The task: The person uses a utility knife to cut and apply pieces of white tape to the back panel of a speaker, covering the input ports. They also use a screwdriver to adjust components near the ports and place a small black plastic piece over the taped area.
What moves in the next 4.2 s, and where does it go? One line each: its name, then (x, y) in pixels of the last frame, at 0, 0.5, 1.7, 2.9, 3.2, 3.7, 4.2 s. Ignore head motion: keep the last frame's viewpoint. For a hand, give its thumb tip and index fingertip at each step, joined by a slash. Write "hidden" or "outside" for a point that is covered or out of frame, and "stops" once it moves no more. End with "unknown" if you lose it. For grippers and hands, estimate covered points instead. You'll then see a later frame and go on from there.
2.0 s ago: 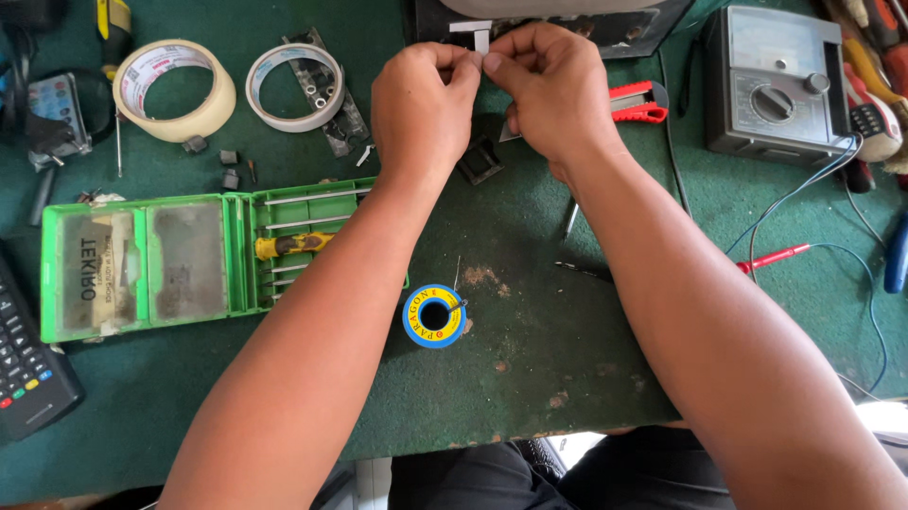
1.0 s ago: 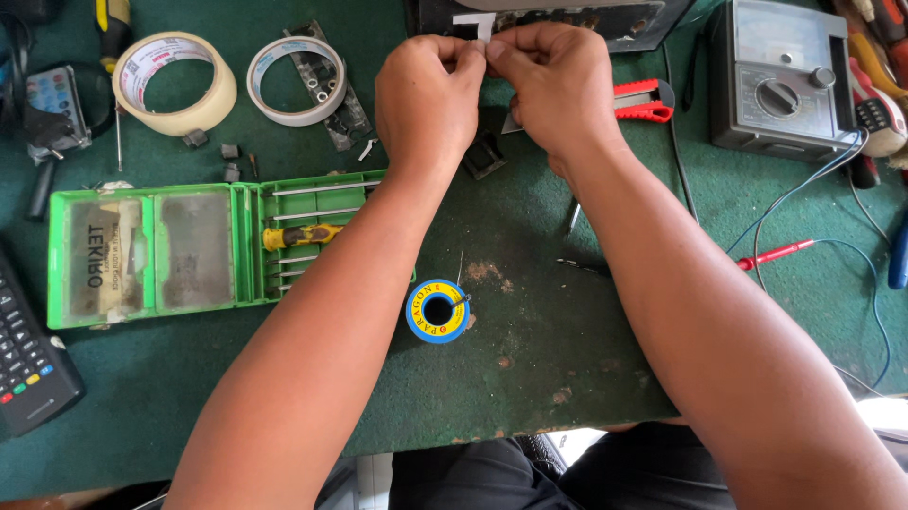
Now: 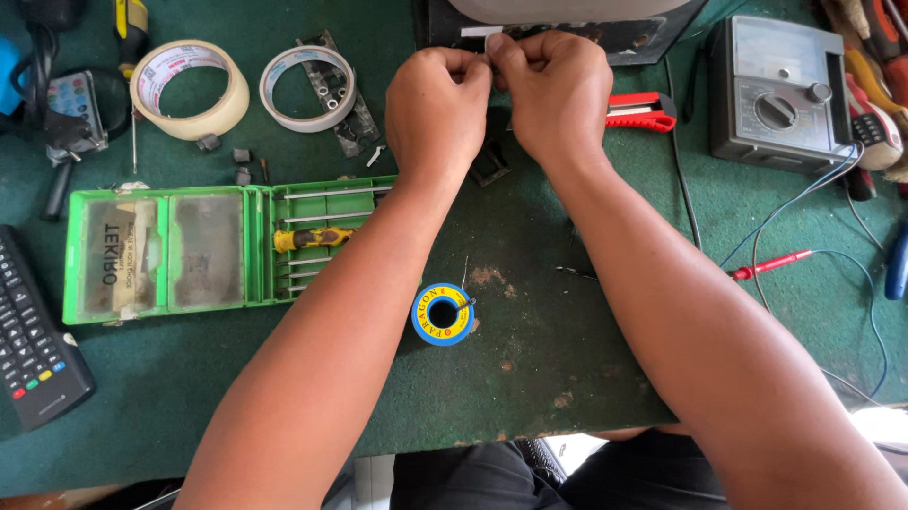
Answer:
left hand: (481, 62)/(501, 88) (479, 64)/(495, 86) (424, 50)/(403, 82) (428, 60)/(421, 50) (431, 57)/(422, 45) (428, 55)/(429, 43) (429, 56)/(427, 39)
right hand: (496, 35)/(503, 83) (496, 37)/(527, 92) (496, 44)/(529, 78) (493, 43)/(535, 93) (500, 27)/(546, 89) (496, 36)/(532, 85) (490, 55)/(519, 87)

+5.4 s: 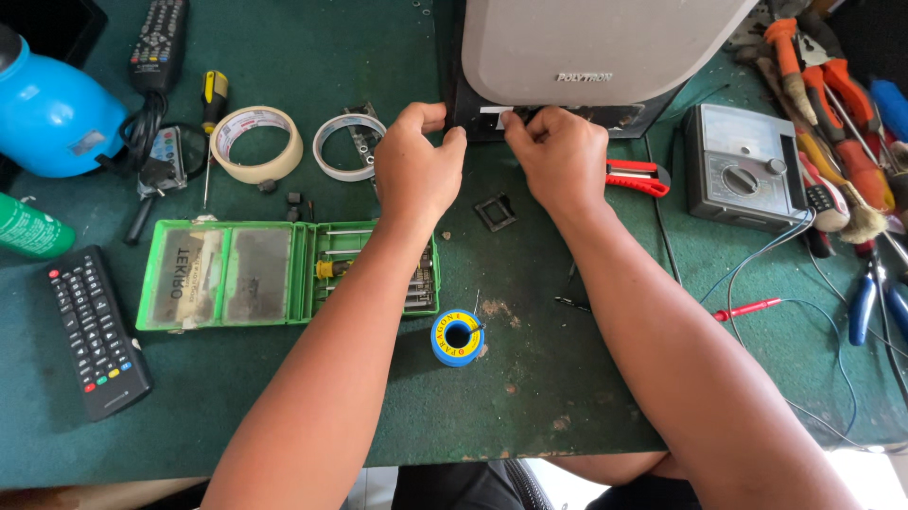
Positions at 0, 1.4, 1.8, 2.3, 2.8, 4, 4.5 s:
red utility knife: (624, 174) (580, 162) (584, 162) (593, 163) (572, 160) (596, 173) (598, 142)
thin white tape roll: (350, 146) (350, 146) (358, 136) (536, 182) (560, 219) (500, 175) (484, 158)
left hand: (456, 130)/(444, 113) (346, 75)/(343, 112) (391, 162)/(381, 165) (546, 215)/(534, 200) (565, 234)/(553, 209) (510, 181)/(516, 134) (509, 168)/(500, 101)
right hand: (513, 114)/(527, 136) (575, 176)/(576, 160) (573, 183)/(572, 153) (565, 193)/(553, 160) (576, 211)/(574, 202) (583, 195)/(585, 164) (584, 168)/(587, 124)

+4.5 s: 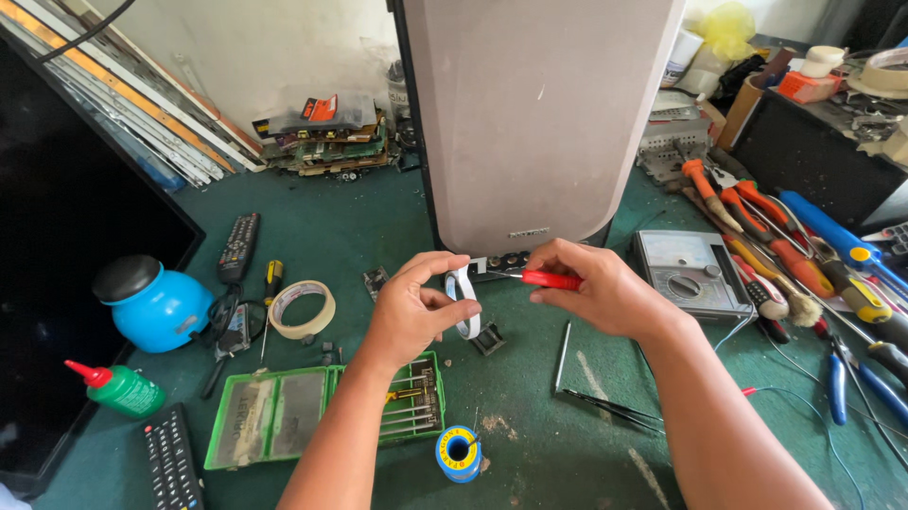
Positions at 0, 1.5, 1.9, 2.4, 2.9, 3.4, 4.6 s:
red utility knife: (546, 279) (525, 295) (546, 304) (582, 295) stops
thin white tape roll: (463, 302) (474, 322) (385, 292) (371, 301) stops
small strip of white tape: hidden (489, 283) (391, 263) (469, 278) (473, 286) (467, 287) (459, 277)
left hand: (476, 309)/(465, 264) (490, 327)/(492, 279) (396, 298)/(397, 254) (457, 323)/(452, 255) (451, 320)/(460, 266) (452, 296)/(460, 301) (455, 280)/(459, 284)
right hand: (535, 300)/(530, 270) (507, 311)/(505, 284) (531, 311)/(530, 301) (490, 294)/(486, 291) (482, 293)/(483, 293) (478, 293)/(478, 295) (484, 287)/(482, 281)

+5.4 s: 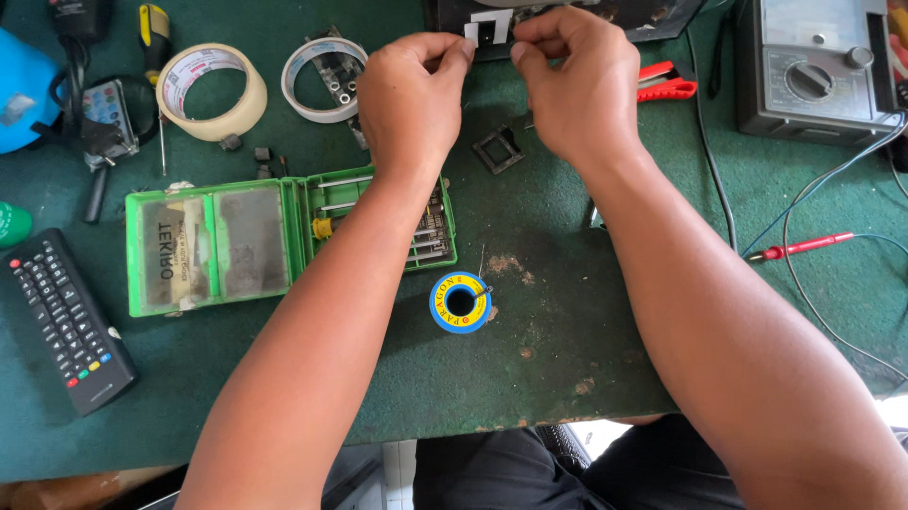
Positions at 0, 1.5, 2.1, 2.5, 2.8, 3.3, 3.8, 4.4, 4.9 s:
red utility knife: (653, 85) (653, 85) (653, 85) (592, 93) (593, 91) (598, 89) (601, 85) (616, 81) (699, 64)
thin white tape roll: (325, 79) (325, 79) (325, 79) (325, 79) (325, 79) (325, 79) (325, 79) (325, 79) (353, 84)
left hand: (466, 43)/(469, 50) (448, 43)/(451, 55) (448, 35)/outside (466, 32)/outside (463, 32)/outside (460, 42)/outside (456, 49)/outside (399, 73)/(406, 72) (353, 67)/(367, 62)
right hand: (521, 47)/(518, 39) (494, 111)/(470, 27) (505, 107)/(481, 56) (602, 102)/(601, 70) (594, 124)/(589, 73) (583, 121)/(588, 74) (592, 119)/(595, 80) (617, 105)/(614, 72) (545, 134)/(536, 107)

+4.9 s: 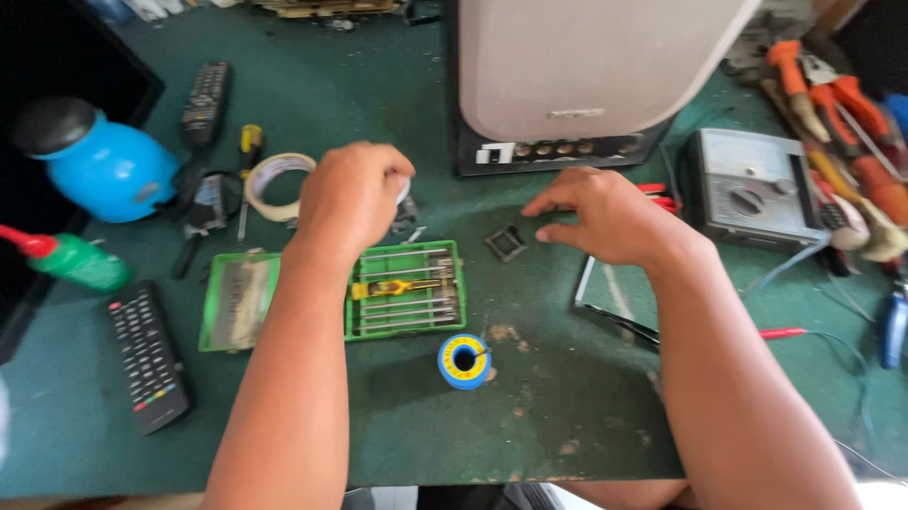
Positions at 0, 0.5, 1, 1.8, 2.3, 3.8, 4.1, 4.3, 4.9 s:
thin white tape roll: (394, 191) (381, 180) stops
small black square plastic frame: (505, 242) (505, 242) (511, 238) (507, 183) (497, 194) (496, 163) stops
left hand: (397, 181)/(407, 177) (390, 221)/(404, 212) (452, 206)/(457, 202) (479, 185)/(490, 177) (481, 181)/(489, 168) (480, 187)/(480, 157) stops
right hand: (540, 235)/(533, 214) (536, 249)/(526, 210) (517, 253)/(518, 222) (521, 195)/(527, 182) (516, 195)/(514, 176) (518, 164)/(519, 160) (515, 164)/(524, 160) stops

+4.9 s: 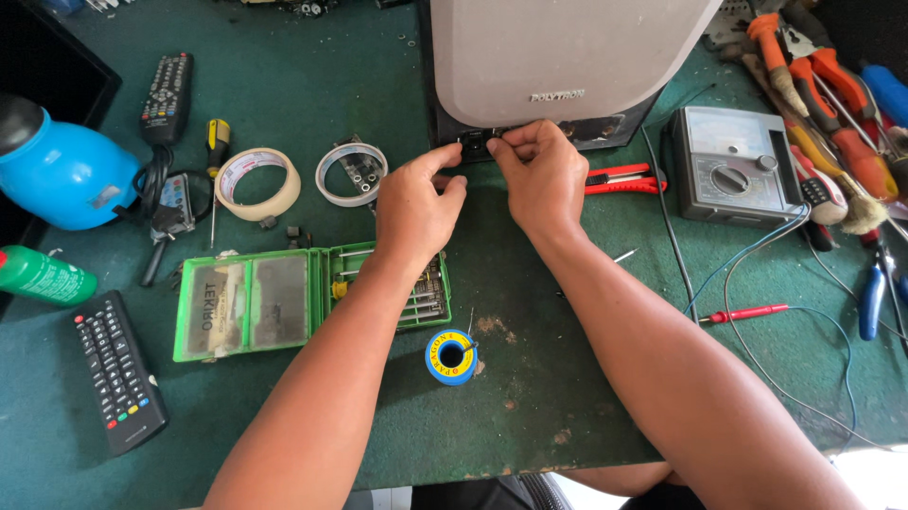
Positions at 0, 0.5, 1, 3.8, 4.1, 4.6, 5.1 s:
red utility knife: (610, 180) (610, 180) (610, 180) (544, 164) (557, 163) (551, 152) (551, 150)
small black square plastic frame: (477, 146) (477, 145) (476, 173) (490, 230) stops
left hand: (459, 179)/(459, 144) (459, 180)/(458, 145) (459, 168)/(452, 160) (459, 185)/(487, 139) (472, 191)/(493, 131) (479, 199)/(490, 141) (479, 200)/(490, 136)
right hand: (494, 147)/(506, 145) (496, 146)/(508, 143) (498, 179)/(499, 169) (517, 177)/(532, 157) (529, 163)/(532, 153) (534, 148)/(534, 138) (529, 142)/(541, 139)

